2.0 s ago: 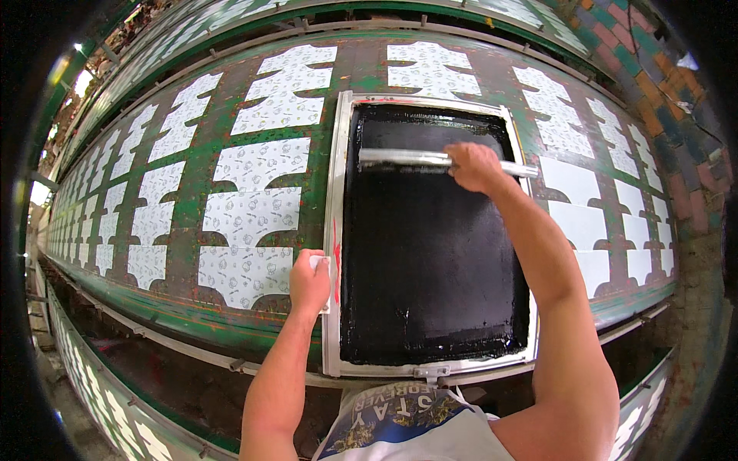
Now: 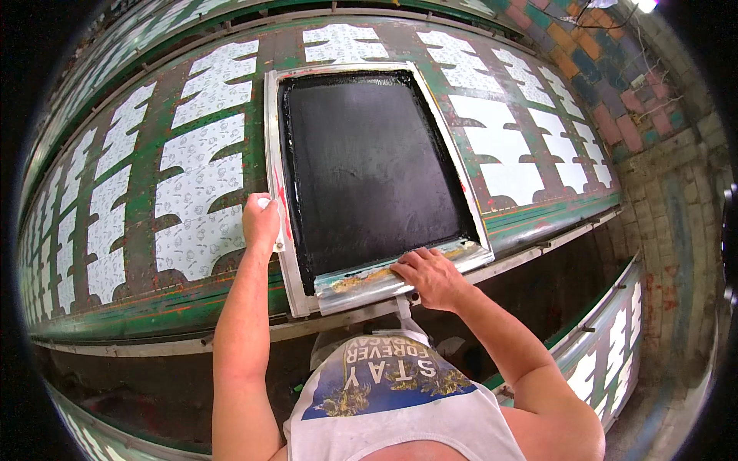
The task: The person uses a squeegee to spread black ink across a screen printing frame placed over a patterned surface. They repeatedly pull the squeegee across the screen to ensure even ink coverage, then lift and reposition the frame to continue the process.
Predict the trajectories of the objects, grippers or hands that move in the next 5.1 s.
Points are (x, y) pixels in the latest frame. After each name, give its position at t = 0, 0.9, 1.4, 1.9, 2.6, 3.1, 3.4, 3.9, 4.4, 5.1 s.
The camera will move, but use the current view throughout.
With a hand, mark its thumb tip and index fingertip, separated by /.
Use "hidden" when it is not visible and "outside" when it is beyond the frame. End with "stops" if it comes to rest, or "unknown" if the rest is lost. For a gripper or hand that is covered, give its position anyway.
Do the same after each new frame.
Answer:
aluminum screen printing frame with black ink: (371, 179) (379, 164) (378, 163) (413, 148) (504, 150) (514, 149) (495, 153) (504, 150) (505, 154) (499, 155)
long metal squeegee: (401, 278) (395, 278) (401, 283) (428, 264) (526, 236) (534, 232) (514, 240) (536, 224) (535, 225) (495, 114)
left hand: (273, 201)/(267, 197) (262, 192)/(251, 207) (255, 198)/(255, 206) (269, 172)/(270, 185) (435, 155)/(431, 164) (453, 156)/(448, 164) (442, 162)/(434, 168) (457, 163)/(442, 168) (446, 169)/(438, 165) (446, 174)/(439, 171)
right hand: (420, 288)/(397, 266) (479, 242)/(478, 230) (479, 243)/(477, 236) (508, 221)/(500, 220) (557, 209)/(553, 207) (563, 210)/(559, 206) (564, 218)/(566, 202) (553, 228)/(547, 219) (548, 225)/(538, 218) (506, 118)/(498, 111)

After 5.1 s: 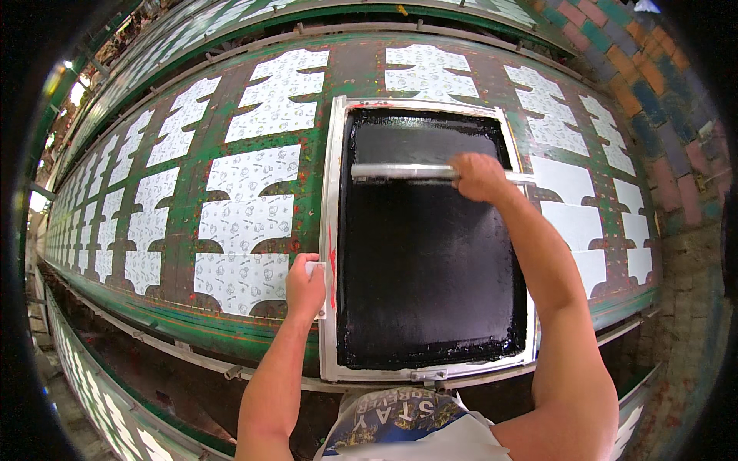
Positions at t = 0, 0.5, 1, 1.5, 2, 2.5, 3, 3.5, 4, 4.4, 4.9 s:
aluminum screen printing frame with black ink: (429, 240) (424, 230) (425, 233) (430, 238) (431, 242) (436, 247) (428, 235) (441, 240) (454, 239) (516, 233) (570, 235)
long metal squeegee: (443, 174) (434, 128) (434, 123) (438, 170) (448, 294) (440, 360) (447, 374) (434, 366) (444, 369) (503, 352) (563, 335)
left hand: (319, 265)/(316, 259) (317, 270)/(315, 262) (315, 269)/(313, 263) (314, 268)/(312, 261) (318, 259)/(315, 254) (319, 248)/(318, 245) (310, 246)/(304, 248) (304, 244)/(299, 259) (298, 248)/(303, 258) (363, 227)/(365, 237) (495, 245)/(489, 249)
right hand: (459, 181)/(451, 169) (451, 135)/(439, 123) (450, 126)/(438, 120) (455, 170)/(440, 165) (464, 297)/(448, 283) (461, 371)/(446, 350) (490, 371)/(495, 350) (522, 340)/(523, 325) (542, 333)/(534, 331) (576, 314)/(573, 310) (612, 304)/(607, 301)

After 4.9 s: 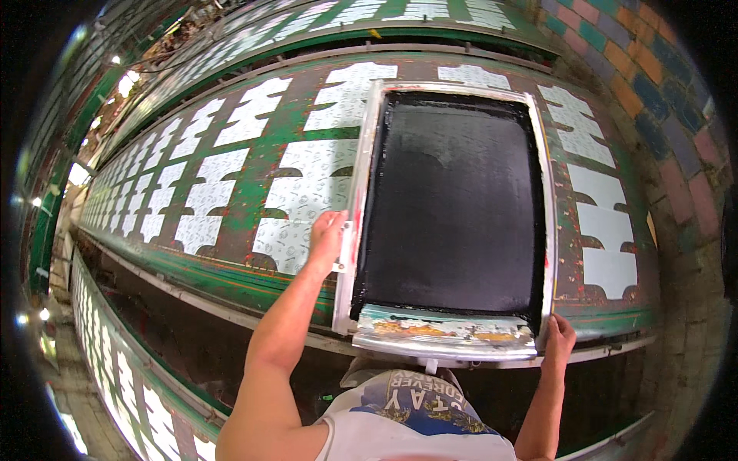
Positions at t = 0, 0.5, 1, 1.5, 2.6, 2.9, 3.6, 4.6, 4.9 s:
aluminum screen printing frame with black ink: (454, 213) (478, 218) (473, 228) (471, 226) (473, 233) (475, 236) (473, 227) (470, 221) (473, 229)
long metal squeegee: (446, 334) (468, 336) (469, 338) (477, 322) (480, 301) (479, 299) (486, 156) (480, 144) (483, 194)
left hand: (343, 213)/(344, 220) (369, 216)/(366, 224) (378, 221)/(371, 225) (380, 228)/(377, 222) (373, 231)/(375, 225) (374, 230)/(375, 224) (371, 239)/(372, 235) stops
right hand: (552, 317)/(551, 315) (563, 320)/(562, 316) (505, 361)/(502, 342) (493, 325)/(483, 308) (490, 310)/(480, 289) (486, 308)/(479, 291) (494, 164)/(481, 145) (494, 148)/(485, 140) (497, 194)/(488, 189)

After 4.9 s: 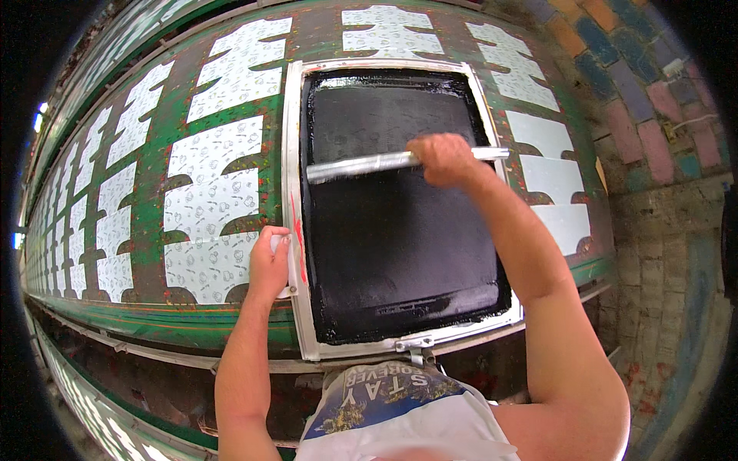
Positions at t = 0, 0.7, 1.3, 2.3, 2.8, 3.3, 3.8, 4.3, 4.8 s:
aluminum screen printing frame with black ink: (401, 205) (402, 210) (400, 202) (390, 195) (396, 194) (397, 197) (414, 203) (473, 186) (550, 195)
long metal squeegee: (408, 160) (426, 323) (410, 313) (384, 311) (392, 312) (396, 318) (416, 324) (466, 309) (549, 294)
left hand: (284, 238)/(285, 233) (285, 223)/(288, 219) (274, 217)/(279, 222) (263, 218)/(257, 223) (262, 223)/(261, 227) (271, 234)/(268, 222) (266, 230)/(269, 225) (289, 197)/(294, 193) (451, 204)/(453, 200)
right hand: (426, 159)/(414, 154) (441, 325)/(428, 312) (537, 417)/(533, 403) (650, 460)/(648, 454) (621, 459)/outside (514, 285)/(525, 260) (501, 286)/(506, 265) (541, 265)/(542, 252) (591, 255)/(591, 247)

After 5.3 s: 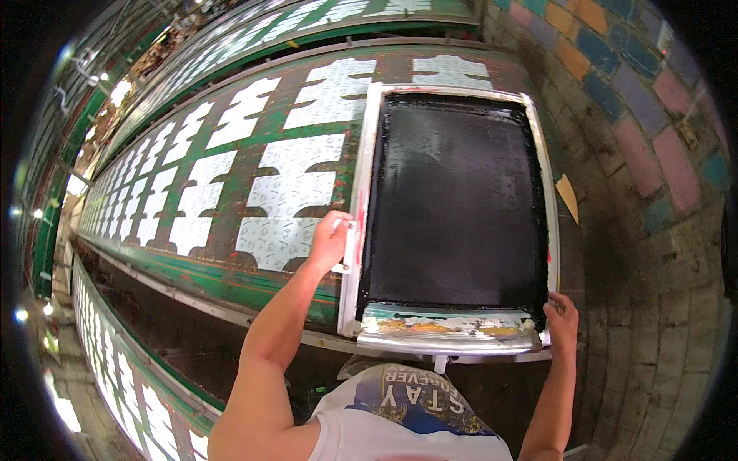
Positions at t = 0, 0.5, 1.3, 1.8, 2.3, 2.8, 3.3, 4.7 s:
long metal squeegee: (450, 332) (448, 330) (460, 324) (467, 175) (462, 118) (462, 153) (465, 265) (445, 334)
left hand: (346, 220)/(349, 218) (352, 223)/(356, 221) (356, 225)/(356, 218) (351, 230)/(351, 224) (347, 234)/(348, 227) (347, 233)/(347, 227) (349, 228)/(351, 220) (331, 217)/(328, 220)
right hand: (545, 308)/(551, 294) (473, 357)/(458, 332) (469, 331)/(456, 317) (475, 184)/(466, 175) (469, 122)/(461, 116) (472, 156)/(459, 149) (474, 270)/(461, 254) (540, 324)/(545, 310)

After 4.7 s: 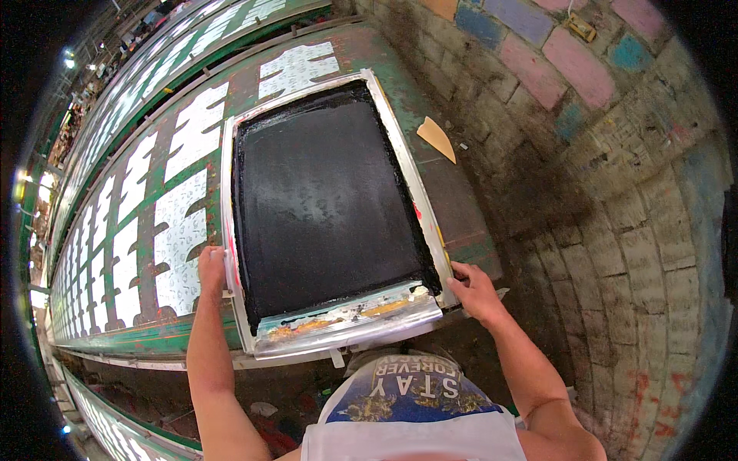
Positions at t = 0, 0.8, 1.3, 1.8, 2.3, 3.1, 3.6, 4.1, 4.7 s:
aluminum screen printing frame with black ink: (327, 207) (360, 170) (426, 152) (367, 174) (378, 283) (541, 387) (574, 402) (513, 444) (470, 460)
long metal squeegee: (349, 322) (389, 303) (465, 279) (452, 280) (482, 288) (551, 284) (568, 325) (489, 373) (441, 389)
left hand: (218, 247)/(219, 250) (221, 224)/(230, 228) (263, 232)/(277, 238) (242, 304)/(257, 299) (369, 455)/(372, 438) (622, 371)/(607, 372) (644, 340)/(632, 343) (597, 377)/(589, 378) (563, 399)/(555, 399)
right hand: (446, 281)/(451, 264) (524, 224)/(513, 224) (564, 183)/(545, 186) (529, 148)/(511, 154) (455, 128)/(442, 139) (441, 298)/(440, 309) (492, 398)/(485, 404) (398, 433)/(395, 437) (346, 433)/(346, 438)

